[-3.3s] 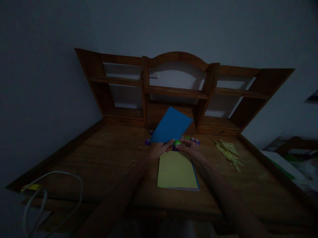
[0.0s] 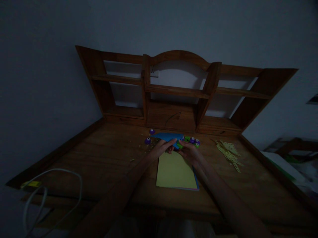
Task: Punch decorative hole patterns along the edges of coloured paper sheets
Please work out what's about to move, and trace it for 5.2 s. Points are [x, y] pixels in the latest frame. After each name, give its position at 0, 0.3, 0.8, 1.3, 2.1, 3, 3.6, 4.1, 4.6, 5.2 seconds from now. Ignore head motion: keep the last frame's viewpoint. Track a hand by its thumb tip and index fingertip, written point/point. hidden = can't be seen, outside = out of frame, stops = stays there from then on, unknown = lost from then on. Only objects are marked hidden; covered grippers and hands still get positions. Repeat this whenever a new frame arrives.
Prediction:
blue paper sheet: [168, 138] [163, 136] [162, 136] [164, 137] [157, 133] [162, 136] stops
green craft punch: [179, 145] [178, 145] [176, 145] [177, 145] [178, 145] [178, 143] [207, 143] [202, 149] stops
left hand: [176, 140]/[174, 149] [174, 138]/[172, 146] [171, 135]/[168, 144] [173, 137]/[169, 144] [164, 130]/[161, 140] [170, 135]/[167, 145] stops
right hand: [180, 141]/[178, 144] [180, 141]/[176, 141] [179, 143]/[177, 142] [179, 143]/[176, 141] [180, 141]/[177, 142] [180, 140]/[177, 140] [205, 139]/[207, 144] [199, 141]/[200, 142] [199, 148]/[193, 142] [193, 143]/[196, 141]

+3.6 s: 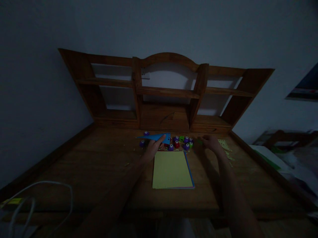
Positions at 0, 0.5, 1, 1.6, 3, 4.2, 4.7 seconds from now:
green craft punch: [200, 141] [195, 147] stops
green craft punch: [191, 144] [191, 144] [191, 144] [188, 140] [173, 141] [171, 144] [170, 145]
right hand: [198, 137]/[201, 142] [193, 140]/[193, 141] [193, 147]/[187, 142] [187, 142]/[190, 140] [177, 141]/[177, 140] [175, 143]/[175, 142] [175, 145]/[174, 143]

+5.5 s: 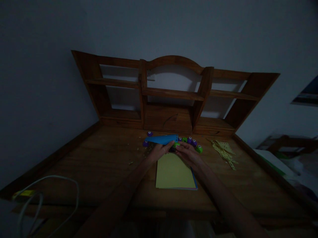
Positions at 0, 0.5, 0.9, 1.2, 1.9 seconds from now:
left hand: [174, 142]/[169, 150] [174, 143]/[169, 150] [176, 143]/[171, 150] [172, 141]/[169, 150] [180, 151]/[178, 150]

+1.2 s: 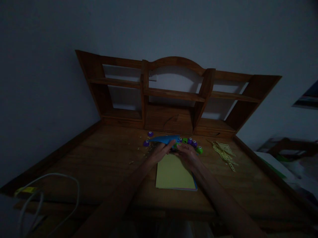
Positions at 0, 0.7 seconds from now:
left hand: [173, 142]/[170, 151] [180, 152]/[179, 151]

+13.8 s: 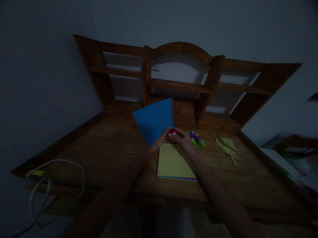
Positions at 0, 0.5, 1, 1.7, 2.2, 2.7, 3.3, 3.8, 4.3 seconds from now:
blue paper sheet: [155, 120] [155, 120] [155, 120] [158, 120] [163, 120] [163, 120] [163, 120] [159, 118] [159, 120]
right hand: [171, 135]/[171, 130] [171, 135]/[171, 130] [171, 135]/[171, 131] [175, 133]/[173, 132] [173, 133]/[172, 132] [174, 133]/[173, 132] [176, 132]/[176, 133] [175, 133]/[175, 133] [174, 134]/[175, 136]

